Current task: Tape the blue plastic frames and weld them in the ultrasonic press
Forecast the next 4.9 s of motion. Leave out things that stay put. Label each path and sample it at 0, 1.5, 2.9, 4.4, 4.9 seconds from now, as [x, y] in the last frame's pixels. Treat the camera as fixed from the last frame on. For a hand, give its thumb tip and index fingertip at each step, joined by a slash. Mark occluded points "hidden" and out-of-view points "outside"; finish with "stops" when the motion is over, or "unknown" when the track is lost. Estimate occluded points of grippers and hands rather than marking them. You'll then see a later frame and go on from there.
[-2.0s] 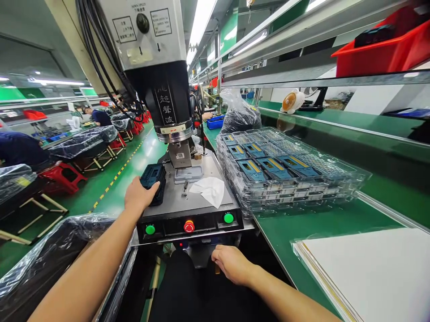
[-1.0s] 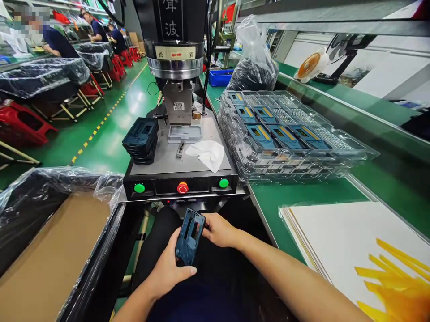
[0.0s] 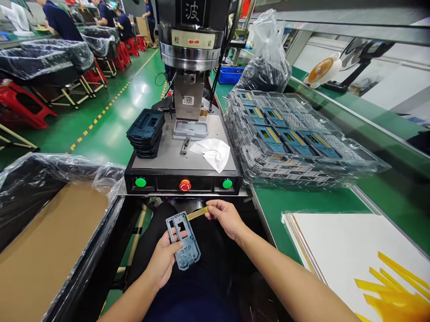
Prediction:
blue plastic frame: [183, 240] [188, 230] [189, 229] [188, 232] [185, 233]
yellow tape strip: [198, 213] [184, 219] [185, 222] [178, 228] [176, 230]
left hand: [184, 240]/[182, 227] [190, 237]/[189, 218] [192, 234]/[191, 218] [187, 235]/[184, 221] [184, 236]/[181, 222]
right hand: [206, 206]/[206, 204] [198, 229]/[189, 226] [197, 240]/[189, 232] unknown

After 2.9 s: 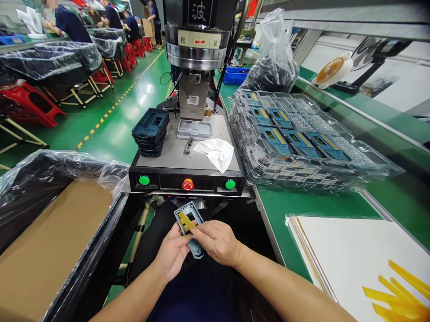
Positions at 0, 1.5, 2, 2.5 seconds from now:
blue plastic frame: [191, 228] [190, 231] [186, 232] [181, 226]
yellow tape strip: [187, 221] [180, 226] [178, 229] [171, 228]
left hand: [194, 233]/[193, 217] [189, 233]/[186, 220] [185, 234]/[183, 221] [176, 231]/[177, 214]

